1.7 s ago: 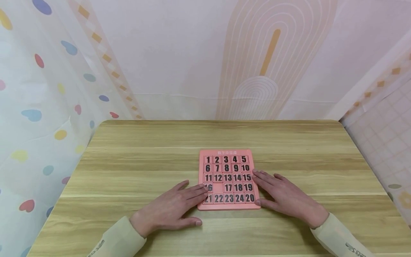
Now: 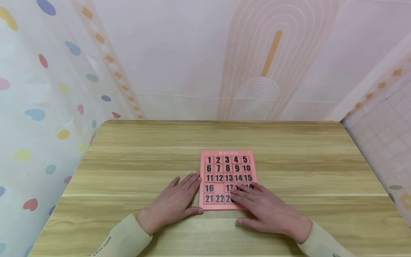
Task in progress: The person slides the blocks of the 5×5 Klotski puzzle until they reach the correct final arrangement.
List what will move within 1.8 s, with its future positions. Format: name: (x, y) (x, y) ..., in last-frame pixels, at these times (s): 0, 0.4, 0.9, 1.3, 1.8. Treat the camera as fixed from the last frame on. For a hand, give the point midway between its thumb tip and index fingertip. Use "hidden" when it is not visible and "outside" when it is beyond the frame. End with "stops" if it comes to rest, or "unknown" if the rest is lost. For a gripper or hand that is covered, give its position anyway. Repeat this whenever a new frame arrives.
right hand: (223, 207) (220, 206) (217, 205) (215, 205) unknown

